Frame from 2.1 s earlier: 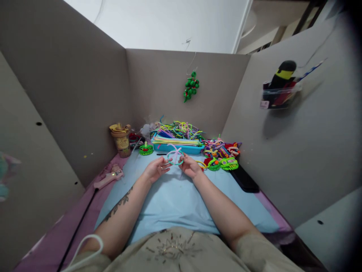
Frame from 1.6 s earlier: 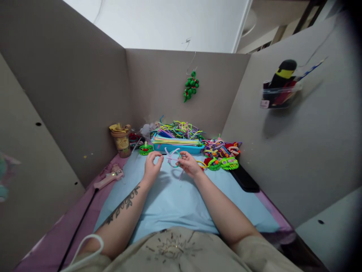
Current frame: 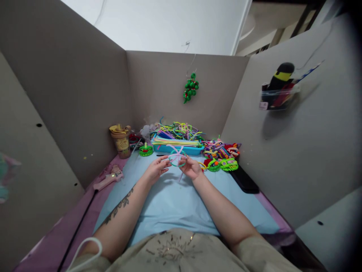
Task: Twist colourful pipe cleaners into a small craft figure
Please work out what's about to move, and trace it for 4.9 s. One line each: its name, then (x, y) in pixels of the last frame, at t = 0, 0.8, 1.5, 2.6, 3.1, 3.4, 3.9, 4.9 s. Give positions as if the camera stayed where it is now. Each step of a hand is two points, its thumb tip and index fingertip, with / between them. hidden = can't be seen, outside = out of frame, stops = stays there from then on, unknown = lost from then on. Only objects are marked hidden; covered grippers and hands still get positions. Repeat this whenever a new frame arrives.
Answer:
left hand: (169, 162)/(169, 157) (174, 165)/(174, 163) (175, 168)/(174, 165) (172, 165)/(171, 163) (173, 166)/(172, 165) (173, 167)/(172, 165) (172, 166)/(170, 162) (172, 164)/(169, 163)

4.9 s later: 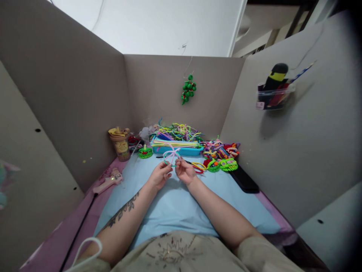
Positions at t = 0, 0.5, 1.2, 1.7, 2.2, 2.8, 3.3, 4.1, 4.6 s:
lilac and teal pipe cleaner frame: (172, 156) (173, 156) (169, 161) (169, 161) (170, 163) (171, 163) (171, 158) (169, 166) (168, 169)
left hand: (172, 166)/(169, 165) (172, 165)/(171, 163) (167, 168)/(171, 164) (169, 170)/(172, 167) (172, 170)/(173, 167) (170, 167)/(170, 167) (156, 155)/(160, 156) (165, 162)/(167, 162) (168, 163)/(168, 165)
right hand: (179, 162)/(181, 157) (180, 160)/(182, 156) (173, 169)/(170, 164) (174, 167)/(171, 164) (174, 167)/(170, 167) (173, 167)/(171, 168) (178, 160)/(180, 162) (176, 165)/(177, 165) (171, 164)/(171, 167)

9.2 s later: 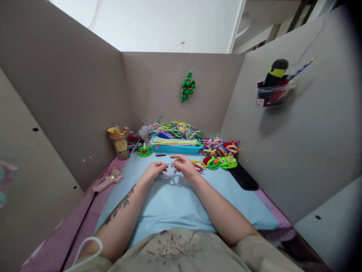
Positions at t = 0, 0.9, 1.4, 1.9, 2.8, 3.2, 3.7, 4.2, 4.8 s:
lilac and teal pipe cleaner frame: (171, 171) (171, 172) (172, 171) (168, 174) (169, 167) (170, 168) (168, 172) (169, 165) (160, 164)
left hand: (168, 165)/(168, 168) (171, 166)/(172, 169) (169, 165)/(171, 166) (170, 166)/(170, 171) (167, 161)/(166, 164) (168, 163)/(167, 164) (169, 164)/(168, 167) (166, 161)/(168, 164) (157, 159)/(154, 161)
right hand: (173, 163)/(171, 158) (172, 164)/(170, 163) (173, 163)/(170, 164) (171, 166)/(171, 166) (172, 163)/(172, 163) (173, 163)/(175, 167) (172, 167)/(173, 170) (171, 167)/(172, 170) (175, 158)/(172, 157)

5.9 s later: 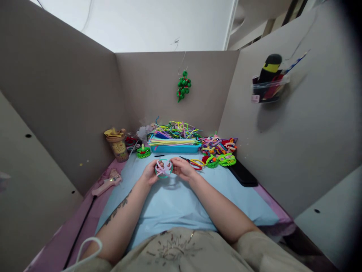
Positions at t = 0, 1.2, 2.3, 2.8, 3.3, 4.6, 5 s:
lilac and teal pipe cleaner frame: (163, 168) (170, 176) (168, 175) (170, 172) (172, 171) (171, 172) (171, 174)
left hand: (161, 161)/(158, 165) (169, 165)/(167, 171) (168, 163)/(166, 169) (166, 162)/(165, 167) (168, 166)/(167, 166) (169, 166)/(167, 164) (170, 167)/(168, 170)
right hand: (172, 161)/(171, 162) (171, 169)/(171, 172) (171, 169)/(172, 170) (171, 163)/(172, 165) (174, 162)/(174, 163) (171, 165)/(170, 164) (170, 166)/(171, 167)

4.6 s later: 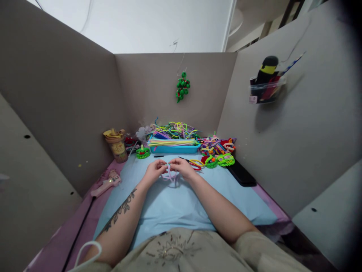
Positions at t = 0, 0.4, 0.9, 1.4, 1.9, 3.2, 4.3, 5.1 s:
left hand: (169, 166)/(166, 165) (169, 168)/(168, 170) (163, 161)/(166, 163) (165, 165)/(164, 169) (167, 168)/(166, 172) (166, 164)/(166, 167) (164, 165)/(165, 167) (168, 167)/(166, 171)

